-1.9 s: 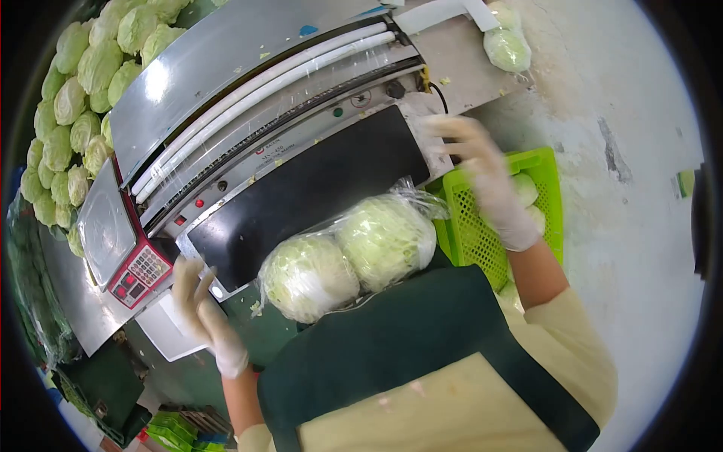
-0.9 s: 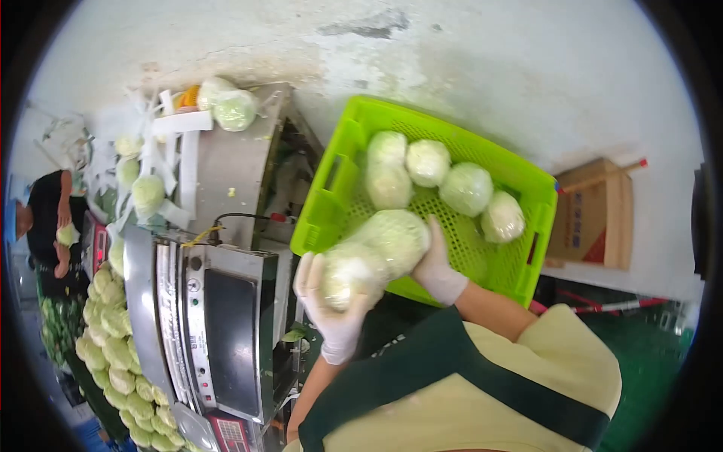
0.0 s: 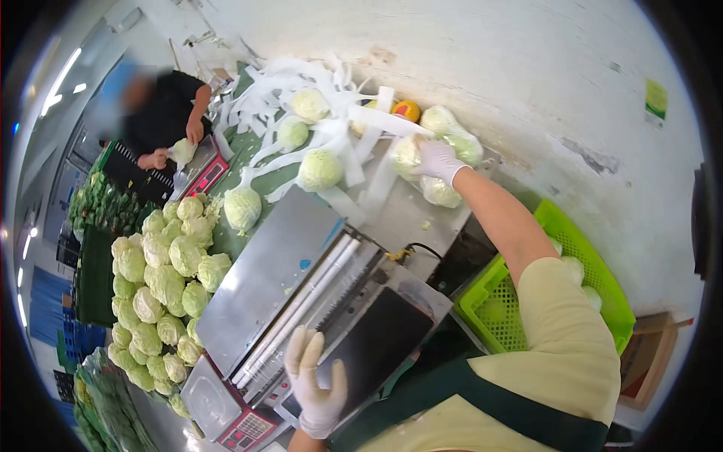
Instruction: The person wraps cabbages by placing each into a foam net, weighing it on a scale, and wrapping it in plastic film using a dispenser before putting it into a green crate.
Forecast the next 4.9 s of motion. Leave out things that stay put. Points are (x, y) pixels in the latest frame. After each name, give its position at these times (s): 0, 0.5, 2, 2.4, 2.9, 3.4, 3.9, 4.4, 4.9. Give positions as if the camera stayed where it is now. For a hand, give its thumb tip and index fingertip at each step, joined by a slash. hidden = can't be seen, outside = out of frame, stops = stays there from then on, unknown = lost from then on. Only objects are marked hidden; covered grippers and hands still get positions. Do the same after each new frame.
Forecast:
cabbage in foam net: (321, 171) (313, 168) (194, 411) (193, 414) (194, 411) (194, 409) (169, 407) (176, 367) (188, 367)
left hand: (331, 366)/(320, 339) (259, 228)/(257, 201) outside outside outside outside (272, 449)/(253, 444) (278, 435)/(261, 428) (269, 435)/(256, 429)
right hand: (415, 174)/(422, 140) (317, 179)/(303, 157) (203, 421)/(178, 401) (198, 419)/(169, 400) (199, 420)/(170, 402) (201, 418)/(171, 401) (161, 409)/(163, 398) (157, 361)/(162, 347) (171, 363)/(176, 348)

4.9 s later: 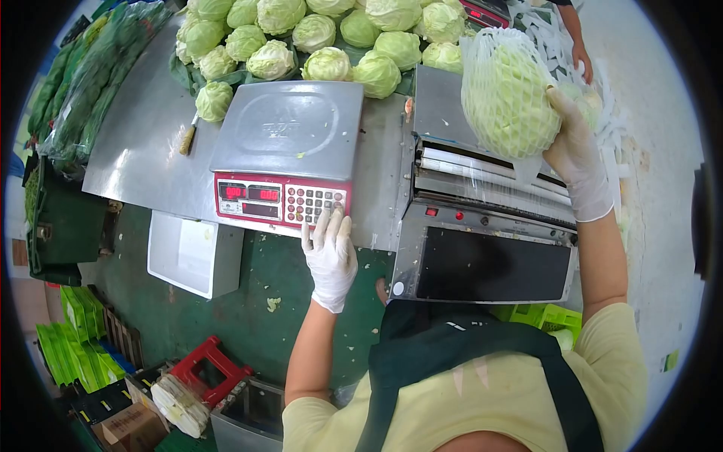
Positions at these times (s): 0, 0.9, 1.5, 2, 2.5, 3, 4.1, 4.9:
cabbage in foam net: (508, 99) (313, 109) (294, 100) (360, 79) (561, 151) (553, 145) stops
clear plastic film: (495, 183) (495, 183) (495, 183) (495, 183) (495, 183) (495, 183) (556, 213) (638, 216)
left hand: (340, 238)/(348, 219) (355, 280)/(349, 255) (283, 304)/(260, 281) (311, 212)/(288, 179) (581, 126)/(568, 93) (571, 138)/(548, 117) (481, 175)/(474, 168) (612, 86)/(609, 57)
right hand: (553, 88)/(523, 76) (305, 124)/(307, 71) (293, 96)/(286, 47) (382, 96)/(350, 42) (577, 172)/(559, 119) (579, 159)/(569, 114) (602, 203)/(605, 211) (673, 194)/(674, 181)

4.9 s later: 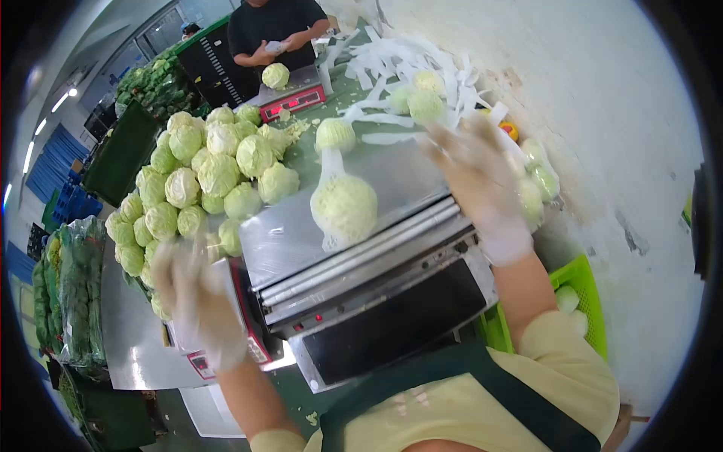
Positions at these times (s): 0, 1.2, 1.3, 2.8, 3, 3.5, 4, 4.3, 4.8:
cabbage in foam net: (343, 207) (400, 335) (404, 346) (439, 420) (467, 422) (543, 404) (524, 334) (521, 324) (518, 282)
clear plastic film: (367, 262) (391, 281) (391, 292) (379, 257) stops
left hand: (194, 254)/(179, 239) (385, 347)/(369, 319) (366, 337)/(381, 342) (430, 383)/(442, 380) (461, 380)/(473, 384) (548, 405)/(561, 375) (502, 377)/(505, 349) (416, 369)/(414, 338) (301, 142)/(297, 141)
right hand: (445, 151)/(435, 135) (430, 341)/(426, 304) (443, 358)/(437, 338) (420, 393)/(413, 388) (480, 371)/(476, 375) (567, 391)/(551, 382) (537, 333)/(529, 338) (521, 326)/(530, 325) (383, 120)/(384, 126)

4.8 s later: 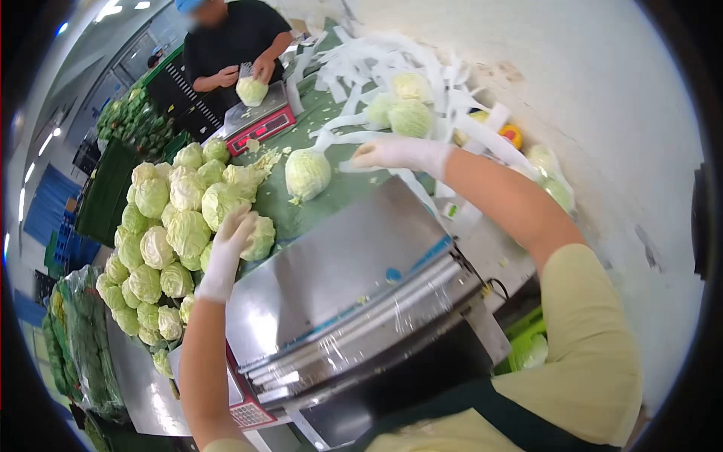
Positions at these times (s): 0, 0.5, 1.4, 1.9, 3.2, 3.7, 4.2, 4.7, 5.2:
cabbage in foam net: (307, 174) (308, 166) (301, 303) (283, 307) (289, 305) (299, 303) (307, 303) (304, 303) (307, 297)
left hand: (249, 219)/(250, 208) (278, 148)/(286, 162) (293, 339)/(261, 305) (265, 334)/(254, 321) (317, 334)/(269, 317) (312, 348)/(286, 335) (261, 320)/(238, 291) (294, 321)/(290, 314) (278, 312)/(256, 281)
right hand: (353, 163)/(357, 166) (294, 147)/(306, 157) (302, 318)/(302, 252) (296, 334)/(278, 282) (318, 309)/(296, 289) (357, 351)/(339, 326) (326, 279)/(325, 244) (321, 319)/(305, 261) (321, 279)/(319, 249)

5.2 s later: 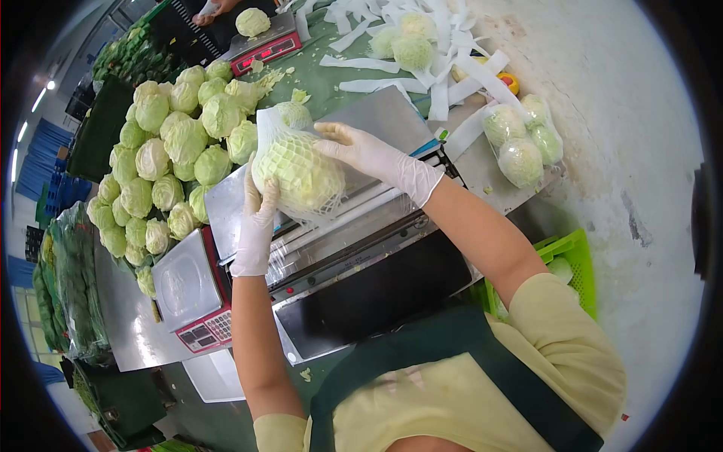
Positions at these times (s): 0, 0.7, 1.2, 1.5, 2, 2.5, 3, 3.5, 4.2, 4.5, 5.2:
cabbage in foam net: (298, 173) (292, 153) (303, 171) (298, 175) (303, 182) (294, 180) (300, 171) (301, 180) (296, 170) (296, 170) (301, 160)
clear plastic film: (339, 232) (339, 232) (339, 232) (339, 232) (339, 232) (339, 232) (339, 232) (339, 232) (343, 232) (354, 262) (333, 202)
left hand: (270, 178)/(252, 157) (283, 159)/(258, 135) (274, 165)/(272, 162) (267, 180)/(262, 174) (265, 175)/(250, 152) (272, 199)/(264, 205) (275, 199)/(275, 205) (270, 196)/(268, 191) (275, 259)/(257, 258) (283, 326)/(288, 317) (257, 149)/(269, 144)
right hand: (315, 151)/(315, 133) (292, 132)/(305, 122) (312, 120)/(314, 142) (315, 130)/(309, 141) (299, 138)/(299, 139) (312, 151)/(322, 139) (294, 143)/(307, 129) (287, 144)/(306, 135) (403, 185)/(412, 171) (453, 232)/(451, 232) (307, 117)/(305, 123)

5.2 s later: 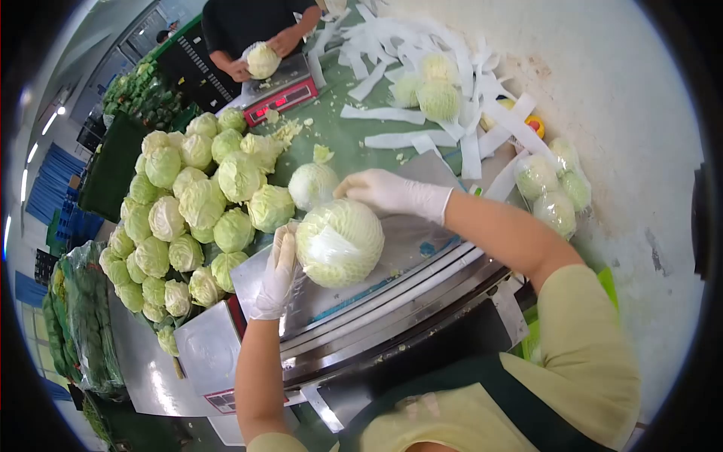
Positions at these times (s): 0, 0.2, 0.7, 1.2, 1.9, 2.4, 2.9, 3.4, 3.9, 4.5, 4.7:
cabbage in foam net: (339, 242) (347, 258) (395, 343) (420, 384) (439, 401) outside outside outside outside (571, 430) (563, 403)
clear plastic film: (378, 288) (380, 290) (421, 338) (432, 347) (400, 320) stops
left hand: (291, 235)/(302, 225) (324, 291)/(311, 243) (401, 406)/(346, 337) (393, 418)/(404, 413) (389, 413)/(401, 410) (453, 427)/(450, 407) outside outside/(565, 440) unknown
right hand: (344, 195)/(340, 200) (369, 233)/(349, 223) (433, 390)/(418, 309) (488, 363)/(482, 373) (465, 366)/(459, 370) (441, 430)/(437, 432) outside unknown

